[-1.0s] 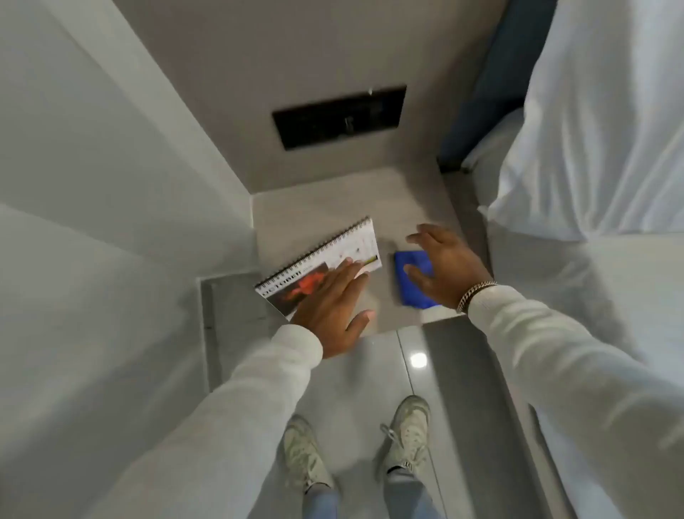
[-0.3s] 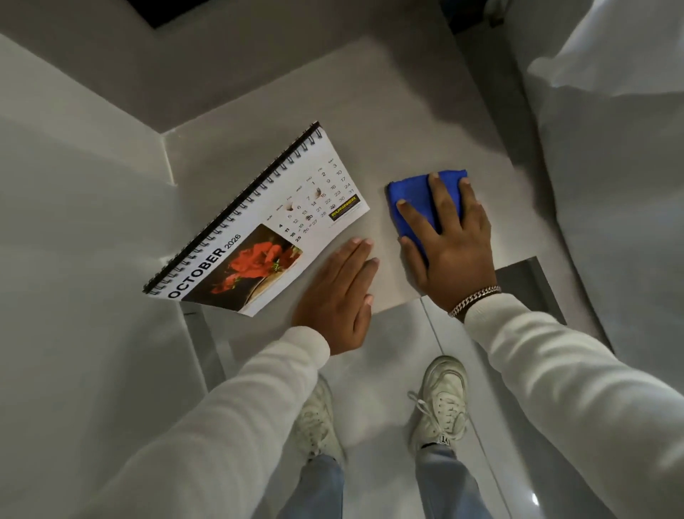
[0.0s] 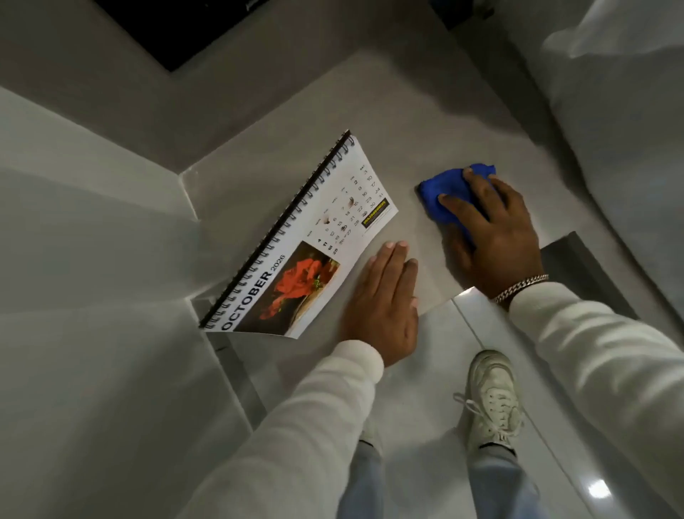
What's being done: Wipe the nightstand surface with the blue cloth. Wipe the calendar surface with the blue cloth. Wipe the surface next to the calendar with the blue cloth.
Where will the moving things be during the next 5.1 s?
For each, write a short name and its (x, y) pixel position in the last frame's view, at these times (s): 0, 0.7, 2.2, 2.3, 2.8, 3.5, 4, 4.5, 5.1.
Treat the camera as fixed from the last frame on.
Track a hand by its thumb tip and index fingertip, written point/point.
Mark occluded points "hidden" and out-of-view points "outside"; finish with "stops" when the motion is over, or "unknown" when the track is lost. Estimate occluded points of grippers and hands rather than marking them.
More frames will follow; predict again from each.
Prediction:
blue cloth: (457, 199) (414, 284) (356, 242) (332, 273) (333, 266) (329, 241) (344, 250) (464, 178) (491, 179)
left hand: (411, 298)/(409, 262) (312, 263)/(295, 169) (326, 260)/(313, 171) (326, 259)/(316, 168) (326, 261)/(315, 170) (323, 259)/(315, 170) (325, 263)/(314, 174) (324, 261)/(305, 177) (221, 312)/(179, 298)
right hand: (451, 226)/(451, 196) (414, 309)/(410, 274) (339, 253)/(370, 221) (315, 283)/(346, 246) (314, 277)/(348, 241) (311, 257)/(345, 218) (328, 268)/(355, 234) (466, 226)/(455, 183) (385, 206)/(403, 146)

